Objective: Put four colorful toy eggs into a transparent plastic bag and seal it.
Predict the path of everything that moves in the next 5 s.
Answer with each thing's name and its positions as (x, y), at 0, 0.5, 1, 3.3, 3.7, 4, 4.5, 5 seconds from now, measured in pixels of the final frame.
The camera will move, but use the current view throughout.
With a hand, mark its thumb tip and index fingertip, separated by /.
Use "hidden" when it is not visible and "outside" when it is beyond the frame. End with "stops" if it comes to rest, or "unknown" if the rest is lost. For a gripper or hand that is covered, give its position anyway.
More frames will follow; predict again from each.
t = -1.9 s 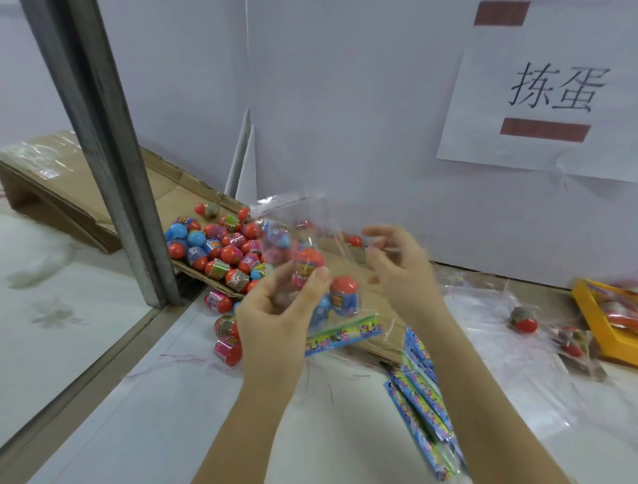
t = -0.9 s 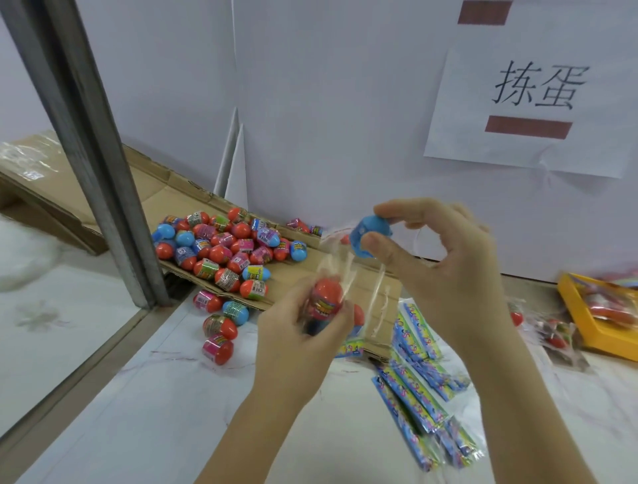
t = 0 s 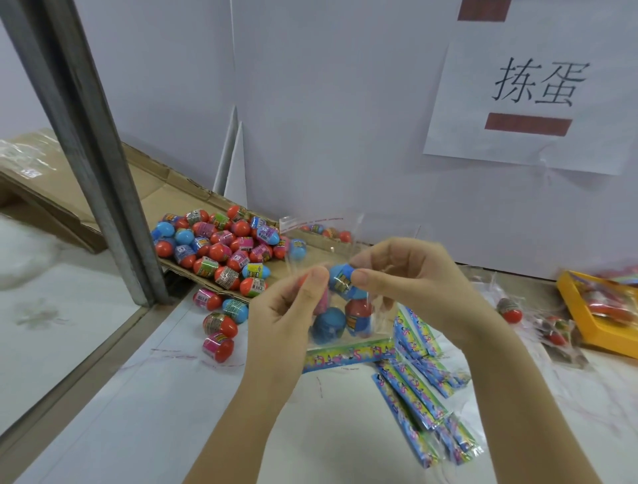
clear plastic bag with colorful header: (337, 297) (337, 299) (337, 313) (340, 296) (353, 313) (360, 315) (364, 327) (380, 336)
blue toy egg: (347, 281) (348, 282) (346, 289) (353, 278) (365, 295) (374, 292) (380, 301) (395, 301)
left hand: (328, 266)/(332, 299) (303, 266)/(318, 256) (297, 267)/(286, 248) unknown
right hand: (349, 278)/(346, 268) (353, 259)/(364, 269) (343, 264)/(355, 267) (352, 263)/(349, 265) (390, 273)/(379, 267) (387, 279)/(386, 284) (403, 292)/(392, 280) (422, 290)/(417, 279)

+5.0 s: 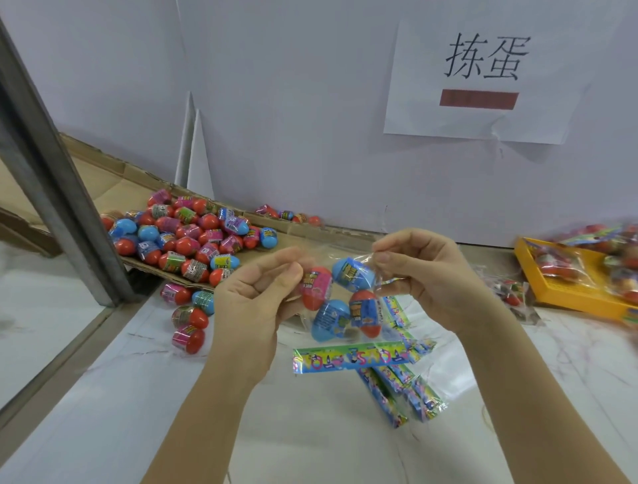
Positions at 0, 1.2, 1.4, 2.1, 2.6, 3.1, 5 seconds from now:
clear plastic bag with colorful header: (341, 309) (365, 316) (366, 317) (363, 312) (354, 306) (347, 298) hidden
blue toy egg: (354, 274) (375, 283) (374, 284) (368, 281) (360, 280) (355, 266) hidden
left hand: (298, 270)/(306, 247) (315, 293)/(336, 292) (295, 304)/(336, 293) (347, 318)/(330, 250) (335, 313)/(321, 255) (321, 291)/(310, 241) unknown
right hand: (379, 262)/(374, 252) (415, 260)/(409, 265) (412, 265)/(408, 268) (405, 273)/(404, 271) (414, 253)/(403, 270) (387, 273)/(388, 276) unknown

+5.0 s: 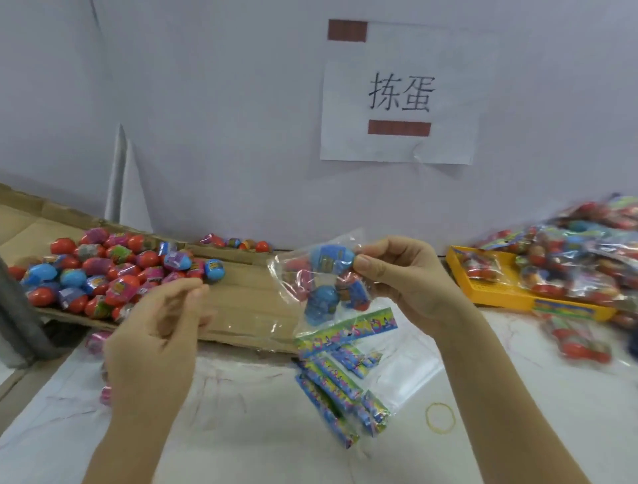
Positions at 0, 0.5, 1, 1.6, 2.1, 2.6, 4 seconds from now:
clear plastic bag with colorful header: hidden hidden hidden (360, 393) (359, 381) (344, 382) (303, 350)

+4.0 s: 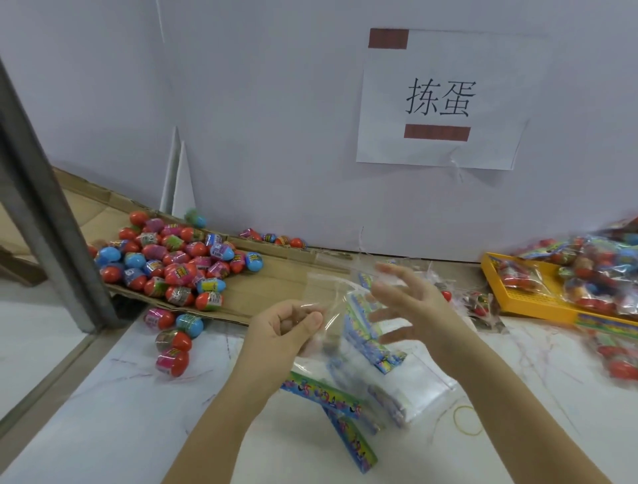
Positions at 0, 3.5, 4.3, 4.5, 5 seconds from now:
clear plastic bag with colorful header: (334, 339) (250, 279) (302, 294) (301, 292) (289, 292)
red toy egg with green label: hidden hidden (318, 246) (312, 245) (286, 264)
left hand: (318, 316)/(330, 313) (263, 269)/(284, 285) (306, 306)/(297, 301) (308, 302)/(299, 291) (296, 291)/(292, 269)
right hand: (360, 293)/(362, 270) (281, 232)/(269, 235) (322, 227)/(317, 229) (306, 238)/(306, 229) (285, 257)/(288, 239)

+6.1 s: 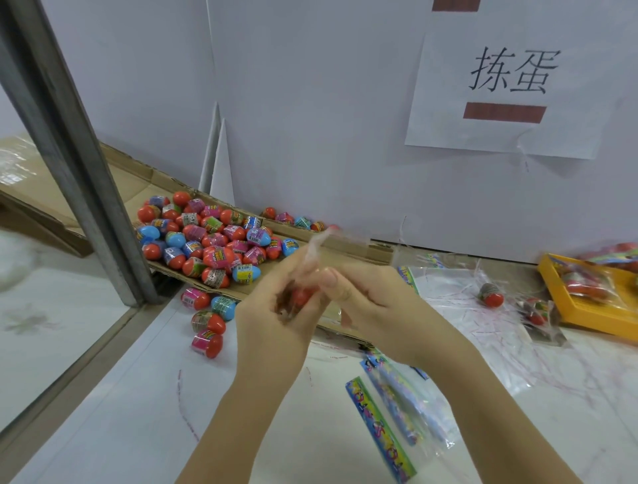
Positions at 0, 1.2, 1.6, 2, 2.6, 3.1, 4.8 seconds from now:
clear plastic bag with colorful header: (319, 284) (316, 283) (317, 275) (283, 255) (299, 246) (348, 272) (355, 302)
red toy egg with green label: (297, 297) (307, 295) (310, 304) (268, 277) (277, 273) (316, 293) (325, 304)
left hand: (331, 281)/(315, 243) (315, 265)/(323, 265) (315, 270)/(331, 271) (294, 268)/(290, 261) (317, 283)/(301, 248) (343, 311)/(334, 268) (372, 324)/(359, 275)
right hand: (316, 267)/(300, 295) (314, 300)/(313, 278) (314, 311)/(327, 278) (316, 251)/(318, 244) (327, 223)/(326, 200) (376, 225)/(380, 190) unknown

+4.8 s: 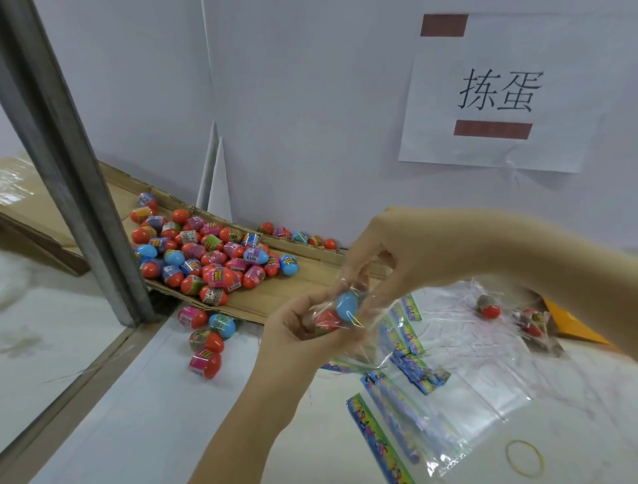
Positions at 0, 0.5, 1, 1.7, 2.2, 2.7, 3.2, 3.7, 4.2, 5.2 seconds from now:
clear plastic bag with colorful header: (354, 319) (354, 308) (356, 288) (354, 307) (314, 293) (304, 290) (330, 294) (344, 304) (343, 324) (290, 292)
red toy egg with green label: (324, 322) (321, 313) (322, 311) (337, 329) (293, 318) (285, 310) (308, 323) (319, 328) (313, 333) (287, 322)
blue toy egg with yellow-green label: hidden hidden (350, 286) (376, 318) (329, 318) (319, 310) (336, 316) (349, 323) (348, 340) (311, 311)
blue toy egg with blue label: hidden hidden hidden hidden hidden (331, 223) (355, 203) (332, 251) (326, 271) (275, 281)
left hand: (371, 342)/(357, 293) (364, 321)/(351, 288) (374, 315)/(352, 282) (367, 319)/(364, 290) (331, 301)/(336, 289) (334, 307)/(310, 253) (368, 323)/(331, 261) (367, 325)/(342, 260) (348, 295)/(355, 286) (304, 290)/(295, 261)

